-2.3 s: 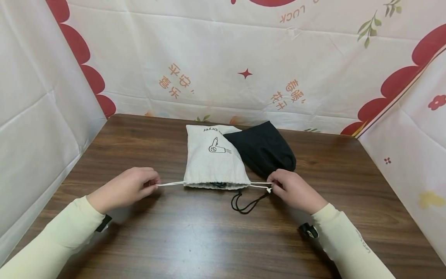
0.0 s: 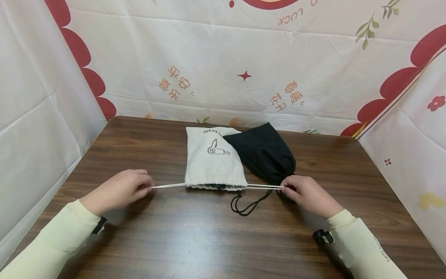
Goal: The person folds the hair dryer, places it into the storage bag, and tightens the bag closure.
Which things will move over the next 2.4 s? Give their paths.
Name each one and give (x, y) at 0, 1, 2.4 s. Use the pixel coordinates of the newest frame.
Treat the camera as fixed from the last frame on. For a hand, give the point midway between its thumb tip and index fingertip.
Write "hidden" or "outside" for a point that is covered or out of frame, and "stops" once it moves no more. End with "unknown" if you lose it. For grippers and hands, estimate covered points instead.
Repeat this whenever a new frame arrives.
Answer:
left hand: (159, 190) (153, 187) (147, 187)
right hand: (289, 191) (296, 192) (302, 193)

